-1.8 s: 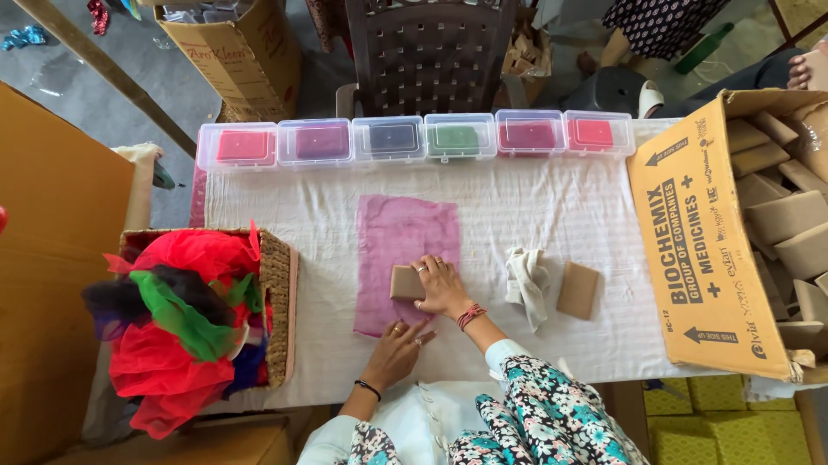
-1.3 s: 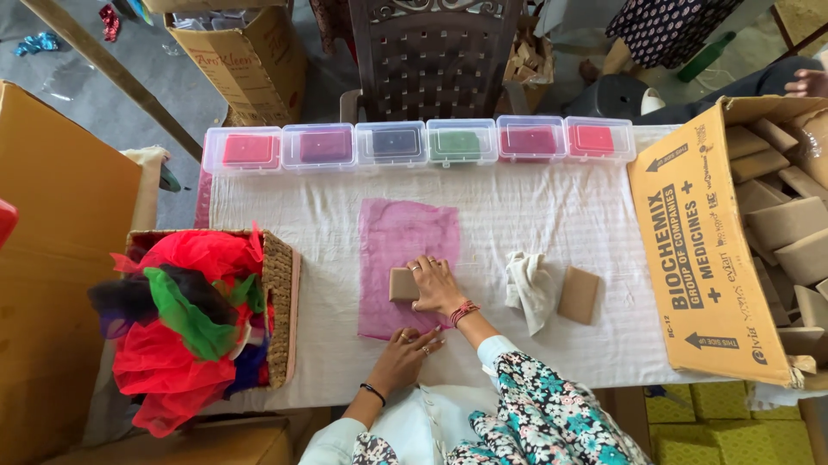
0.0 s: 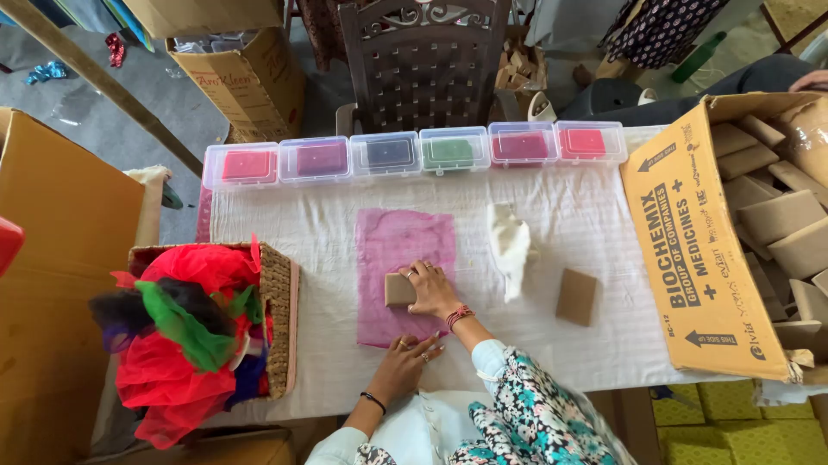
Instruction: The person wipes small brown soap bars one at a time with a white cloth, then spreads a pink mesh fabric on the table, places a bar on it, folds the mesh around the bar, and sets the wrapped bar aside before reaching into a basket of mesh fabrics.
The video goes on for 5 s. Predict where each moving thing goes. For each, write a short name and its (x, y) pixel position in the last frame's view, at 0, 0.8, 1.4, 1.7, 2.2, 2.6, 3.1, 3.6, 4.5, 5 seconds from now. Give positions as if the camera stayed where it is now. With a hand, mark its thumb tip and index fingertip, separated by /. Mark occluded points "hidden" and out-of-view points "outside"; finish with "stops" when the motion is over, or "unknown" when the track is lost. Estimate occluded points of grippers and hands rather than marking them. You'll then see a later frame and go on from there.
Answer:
left hand: (419, 364)/(440, 348) (416, 367)/(438, 351) (382, 344)/(381, 335) (374, 316)/(375, 309) (377, 269)/(372, 271) (379, 270)/(369, 267) (434, 289)/(416, 259) (425, 283)/(419, 260) (412, 294)/(413, 280) (405, 290)/(397, 272)
right hand: (410, 308)/(402, 271) (504, 277)/(503, 257) (466, 328)/(464, 322) (461, 302)/(460, 298) (455, 266)/(456, 266) (452, 263)/(454, 265) (463, 260)/(465, 257) (415, 225)/(423, 202) (427, 268)/(421, 262) (415, 297)/(422, 265)

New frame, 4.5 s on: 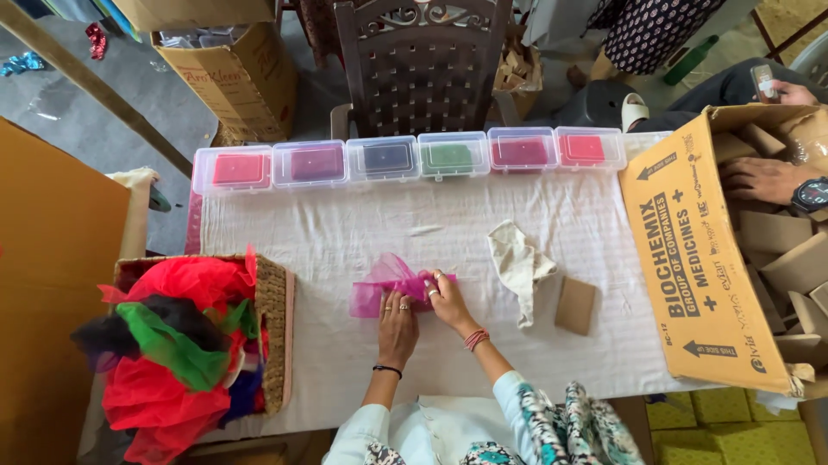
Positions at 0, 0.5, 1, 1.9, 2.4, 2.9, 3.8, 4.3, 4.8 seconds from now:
pink mesh fabric: (399, 287) (403, 288) (414, 299) (393, 295) (403, 294) (408, 297) stops
left hand: (410, 310)/(411, 295) (404, 306)/(395, 287) (382, 290)/(385, 286) (439, 322)/(417, 291) (425, 319)/(420, 304) (414, 314)/(396, 287) (395, 326)/(396, 312) (392, 323)/(394, 297) (391, 320)/(396, 302)
right hand: (426, 282)/(419, 276) (414, 312)/(420, 279) (422, 318)/(408, 293) (421, 277)/(415, 266) (417, 313)/(415, 283) (420, 315)/(413, 286) (427, 320)/(413, 291) (426, 314)/(417, 290) (434, 314)/(418, 292)

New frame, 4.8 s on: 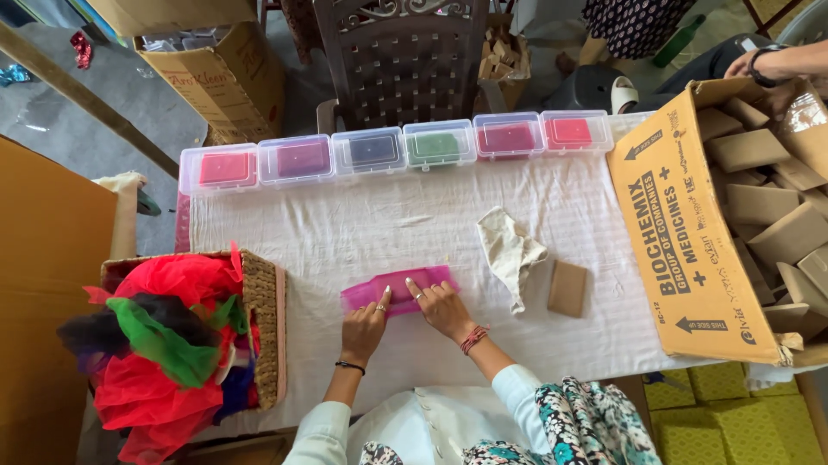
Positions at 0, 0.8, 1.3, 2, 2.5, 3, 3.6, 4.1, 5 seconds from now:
pink mesh fabric: (399, 289) (413, 284) (405, 292) (403, 297) (414, 302) (415, 292) (414, 293) (412, 292) (409, 298)
brown soap bar: (401, 289) (413, 285) (410, 292) (409, 297) (414, 302) (415, 292) (414, 293) (412, 292) (412, 302)
left hand: (385, 306)/(388, 288) (397, 279)/(395, 274) (404, 316)/(393, 278) (403, 314)/(400, 293) (404, 308)/(399, 292) (406, 296)/(399, 286) (403, 295)/(398, 284) (396, 294)/(397, 278) (397, 288)/(412, 278)
right hand: (427, 298)/(410, 277) (425, 283)/(419, 269) (426, 300)/(420, 278) (429, 316)/(421, 289) (431, 306)/(429, 294) (434, 296)/(435, 283) (447, 302)/(428, 288) (438, 300)/(428, 288) (437, 309)/(435, 302)

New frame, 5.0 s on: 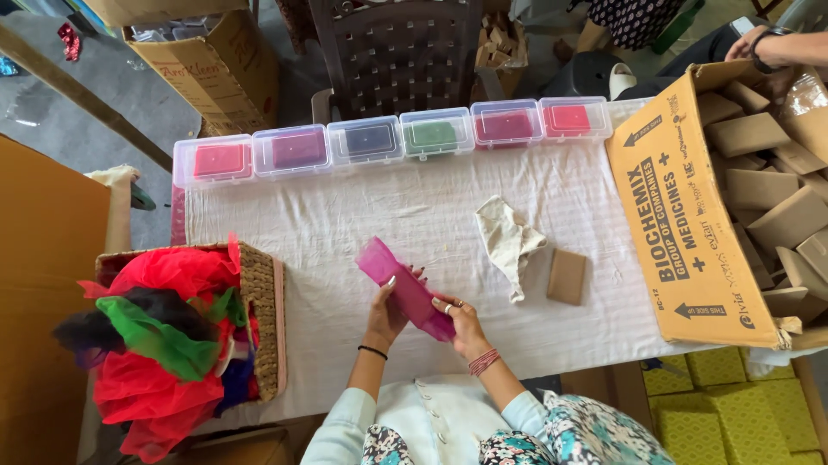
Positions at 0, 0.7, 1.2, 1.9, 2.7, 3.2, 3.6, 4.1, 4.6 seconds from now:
pink mesh fabric: (408, 291) (407, 301) (408, 303) (414, 303) (419, 308) (418, 308) (418, 307) (405, 306) (412, 307)
left hand: (395, 281)/(410, 271) (378, 267)/(385, 272) (385, 270)/(391, 278) (398, 287)/(392, 282) (406, 312)/(409, 273) (400, 309)/(405, 274) (407, 306)/(407, 275) (406, 314)/(395, 297) (414, 313)/(414, 277)
right hand: (436, 301)/(434, 294) (435, 307)/(430, 297) (432, 306)/(427, 298) (428, 299)/(425, 292) (427, 299)/(422, 292) (426, 302)/(421, 292) (425, 300)/(419, 291) (427, 302)/(408, 295) (430, 293)/(415, 287)

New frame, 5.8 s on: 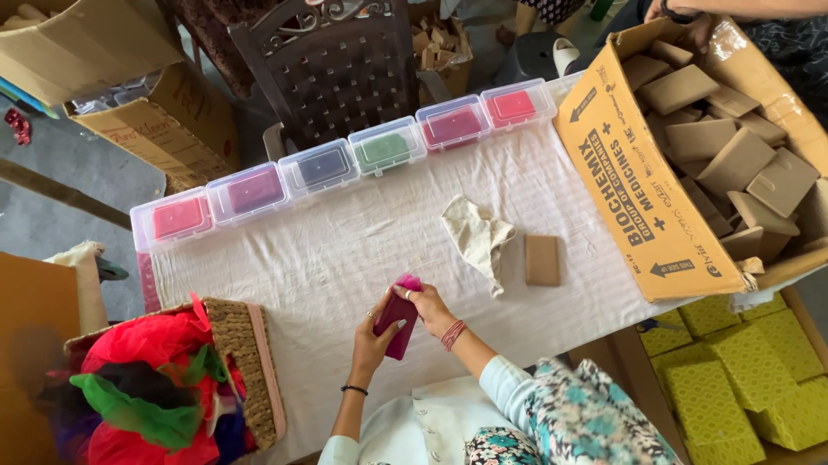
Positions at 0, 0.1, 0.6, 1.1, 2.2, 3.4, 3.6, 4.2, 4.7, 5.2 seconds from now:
pink mesh fabric: (399, 318) (398, 316) (398, 318) (399, 320) (403, 322) (394, 327) (394, 332) (402, 333) (396, 324) (393, 293)
brown soap bar: (397, 319) (396, 317) (398, 319) (399, 320) (403, 322) (394, 327) (394, 332) (402, 333) (396, 324) (393, 293)
left hand: (402, 323)/(388, 290) (402, 321)/(383, 286) (402, 313)/(375, 287) (404, 311)/(384, 287) (406, 314)/(387, 288) (396, 319)/(384, 299) (394, 319)/(389, 306) (384, 301)/(390, 305) (389, 340)/(389, 314) (380, 285)/(383, 284)
right hand: (397, 289)/(394, 289) (397, 287)/(393, 287) (409, 298)/(396, 290) (410, 299)/(400, 292) (404, 300)/(395, 293) (415, 351)/(395, 312) (416, 338)/(398, 320) (418, 340)/(398, 329) (421, 328)/(400, 312) (405, 288)/(393, 276)

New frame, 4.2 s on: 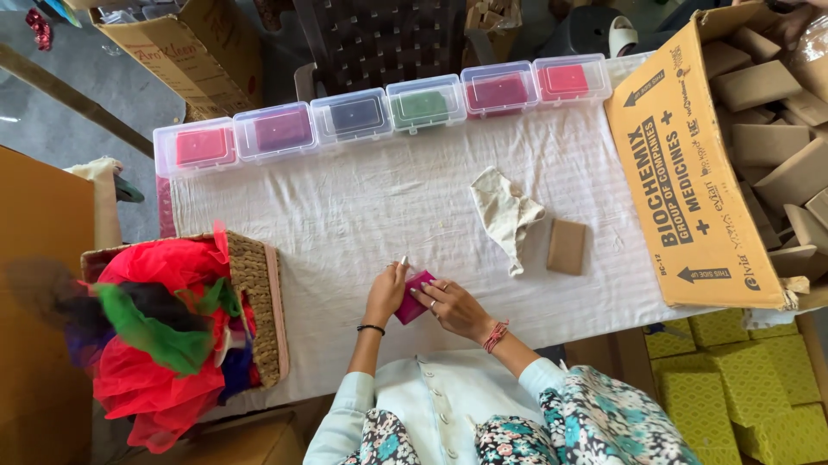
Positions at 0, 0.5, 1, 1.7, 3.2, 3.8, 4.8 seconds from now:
pink mesh fabric: (414, 297) (412, 287) (410, 256) (416, 255) (408, 253) stops
brown soap bar: (414, 297) (412, 287) (410, 256) (416, 255) (408, 253) stops
left hand: (400, 263)/(405, 268) (404, 302)/(408, 275) (398, 246)/(400, 246) (401, 238)/(394, 237) (395, 313)/(373, 293) (329, 381)/(309, 297) unknown
right hand: (431, 306)/(413, 292) (436, 295)/(417, 275) (423, 253)/(412, 239) (420, 248)/(407, 237) (455, 301)/(453, 284) (460, 283)/(459, 278) (458, 280)/(457, 276)

